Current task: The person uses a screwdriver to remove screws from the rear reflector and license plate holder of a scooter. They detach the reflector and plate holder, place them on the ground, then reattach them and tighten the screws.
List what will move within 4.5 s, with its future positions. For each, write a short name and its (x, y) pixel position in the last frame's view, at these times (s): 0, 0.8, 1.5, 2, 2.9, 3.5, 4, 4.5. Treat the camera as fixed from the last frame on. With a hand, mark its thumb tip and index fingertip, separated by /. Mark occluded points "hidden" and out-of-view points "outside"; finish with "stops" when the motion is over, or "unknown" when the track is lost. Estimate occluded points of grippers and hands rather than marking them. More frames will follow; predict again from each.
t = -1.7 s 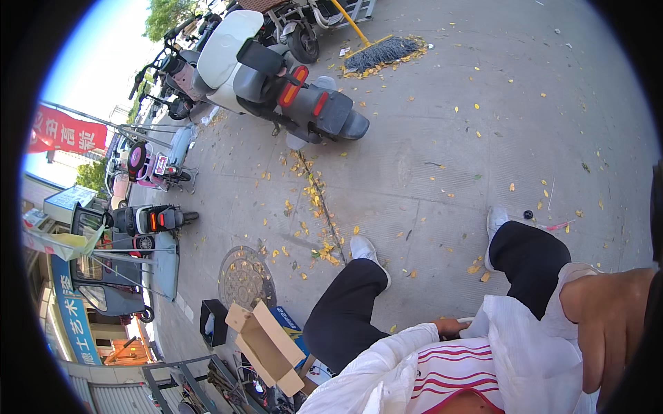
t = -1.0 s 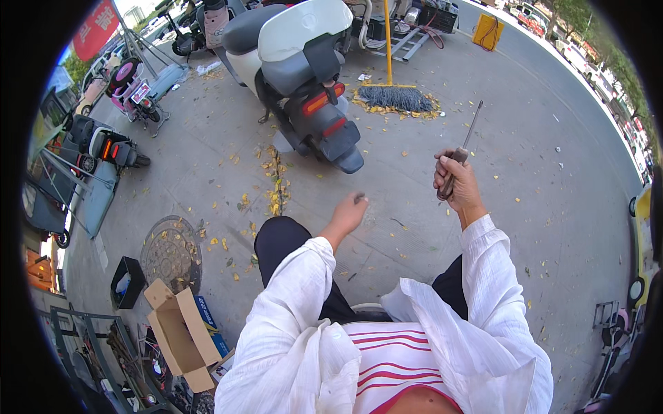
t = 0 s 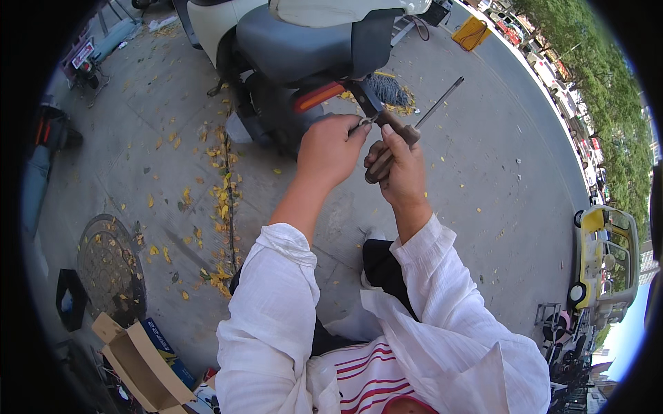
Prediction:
brown-handled screwdriver: (409, 136) (400, 136) (399, 135) (400, 136) (403, 132) (392, 141) (339, 175) (325, 172)
black bracket with heart-shaped ring: (365, 99) (358, 103) (349, 88) (350, 103) (365, 103) (349, 100) stops
left hand: (367, 127)/(359, 129) (359, 134)/(356, 123) (347, 90)/(336, 78) (336, 83)/(334, 82) (347, 87)/(346, 84) (335, 100)/(331, 87) (290, 135)/(287, 137) (306, 153)/(304, 152)
right hand: (388, 127)/(380, 112) (384, 140)/(370, 124) (388, 141)/(374, 128) (389, 141)/(376, 132) (393, 139)/(380, 133) (380, 148)/(370, 152) (346, 190)/(343, 180) (326, 188)/(327, 176)

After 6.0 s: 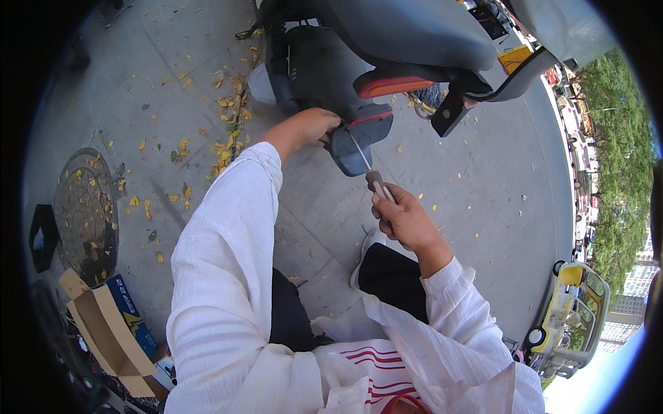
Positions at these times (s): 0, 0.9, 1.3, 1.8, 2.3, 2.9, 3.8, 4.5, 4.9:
black bracket with heart-shaped ring: (449, 113) (449, 113) (449, 113) (449, 113) (449, 113) (449, 113) (449, 115) (500, 135) (516, 135)
left hand: (338, 122)/(341, 124) (348, 140)/(349, 130) (349, 140)/(349, 130) (347, 142)/(348, 131) (290, 118)/(291, 104) (362, 195)/(357, 187) (437, 114)/(423, 88) (498, 139)/(471, 106) (503, 147)/(490, 108)
right hand: (379, 196)/(373, 188) (396, 189)/(372, 191) (388, 207)/(380, 207) (390, 203)/(387, 203) (385, 199)/(387, 181) (362, 199)/(370, 189) (375, 199)/(376, 190) (377, 186)/(372, 190) (380, 191)/(370, 178)

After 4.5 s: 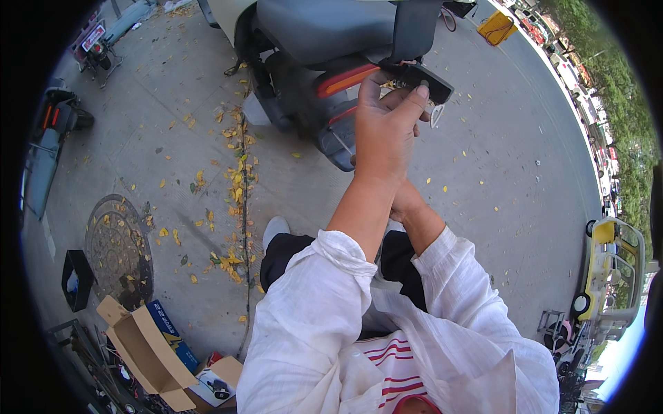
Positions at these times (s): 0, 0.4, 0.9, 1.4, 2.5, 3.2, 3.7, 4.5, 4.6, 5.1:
brown-handled screwdriver: (353, 159) (358, 161) (347, 151) hidden (355, 158) (356, 158) (354, 158) (354, 158) (353, 160) (370, 186)
black bracket with heart-shaped ring: (430, 86) (439, 79) (439, 44) (436, 40) (421, 86) (420, 91) (416, 93) (372, 77) (379, 78) (388, 81)
left hand: (427, 89)/(401, 73) (430, 94)/(414, 68) (419, 91)/(419, 63) (405, 87)/(414, 64) (405, 68)/(389, 66) (401, 61)/(404, 71) (405, 72)/(399, 75) (383, 83)/(367, 78) (393, 84)/(378, 81) (404, 92)/(381, 80)
right hand: (364, 170)/(362, 175) (367, 173)/(359, 166) (365, 175)/(366, 179) (361, 170)/(364, 184) (355, 168)/(351, 179) (353, 167)/(351, 182) (353, 167)/(349, 181) (357, 167)/(353, 180) stops

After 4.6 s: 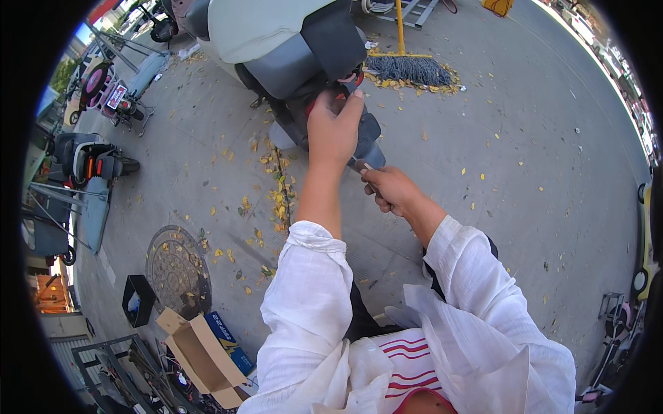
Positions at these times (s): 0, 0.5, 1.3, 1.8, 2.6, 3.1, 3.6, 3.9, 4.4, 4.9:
brown-handled screwdriver: (359, 166) (382, 187) (374, 175) (362, 170) (362, 171) (361, 171) (360, 169) (361, 163) (360, 169) (360, 170)
black bracket with heart-shaped ring: (344, 91) (356, 91) (359, 97) (352, 82) (344, 92) (350, 100) (341, 101) (340, 102) (351, 100) (353, 98)
left hand: (358, 92)/(351, 91) (368, 96)/(354, 90) (359, 108)/(345, 94) (354, 83)/(351, 80) (351, 92)/(348, 88) (342, 106)/(341, 93) (332, 110)/(333, 103) (328, 114)/(328, 103) (335, 95)/(344, 95) (324, 90)/(344, 93)
right hand: (365, 171)/(366, 184) (369, 171)/(365, 181) (367, 182)/(375, 179) (367, 189)/(378, 182) (360, 189)/(369, 184) (363, 192)/(371, 184) (363, 190)/(369, 181) (362, 175)/(362, 183) (364, 188)/(373, 185) (362, 187)/(371, 186)

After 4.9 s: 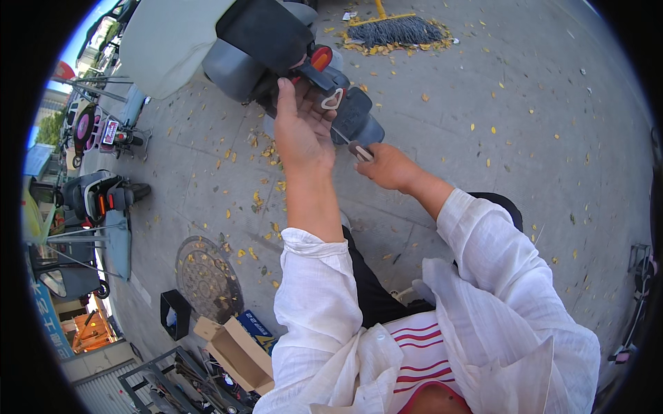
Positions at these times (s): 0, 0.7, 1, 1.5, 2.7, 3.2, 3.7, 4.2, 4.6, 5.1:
brown-handled screwdriver: (354, 148) (360, 146) (354, 140) (354, 141) (358, 144) (359, 145) (360, 144) (360, 143) (382, 142) (393, 146)
left hand: (283, 80)/(309, 76) (269, 106)/(283, 100) (262, 115)/(272, 108) (261, 118)/(273, 110) (258, 119)/(269, 111) (261, 118)/(272, 110) (313, 134)/(311, 130) (331, 143)/(326, 131) (339, 140)/(336, 131) (339, 138)/(336, 135)
right hand: (360, 166)/(370, 162) (366, 167)/(373, 158) (363, 153)/(365, 156) (360, 155)/(363, 152) (369, 166)/(379, 157) (373, 171)/(380, 155) (370, 161)/(384, 160) (369, 151)/(364, 160) (383, 161)/(388, 156) (388, 163)/(402, 160)

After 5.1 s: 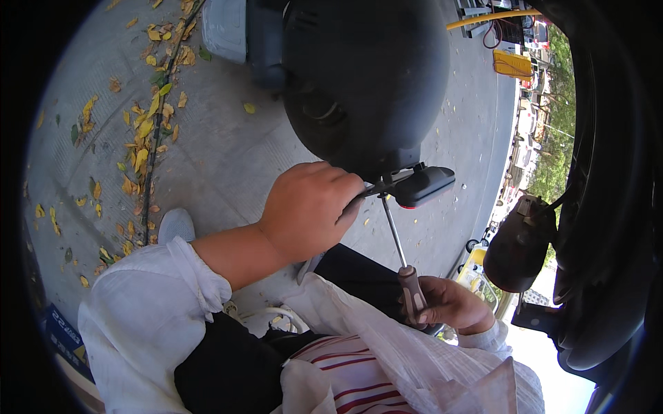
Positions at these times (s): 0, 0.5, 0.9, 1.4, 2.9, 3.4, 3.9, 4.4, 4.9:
brown-handled screwdriver: (407, 274) (402, 281) (403, 286) (402, 287) (399, 283) (399, 281) (398, 276) (393, 267) (400, 267)
left hand: (354, 202)/(354, 192) (370, 206)/(376, 178) (365, 208)/(374, 182) (363, 208)/(373, 179) (361, 208)/(370, 183) (358, 208)/(367, 184) (354, 207)/(357, 181) (338, 227)/(305, 138) (445, 354)/(432, 321)
right hand: (418, 321)/(402, 292) (410, 323)/(399, 306) (407, 330)/(398, 301) (399, 334)/(406, 309) (396, 326)/(398, 309) (394, 327)/(400, 305) (391, 322)/(406, 302) (398, 300)/(377, 294) (385, 292)/(371, 282)

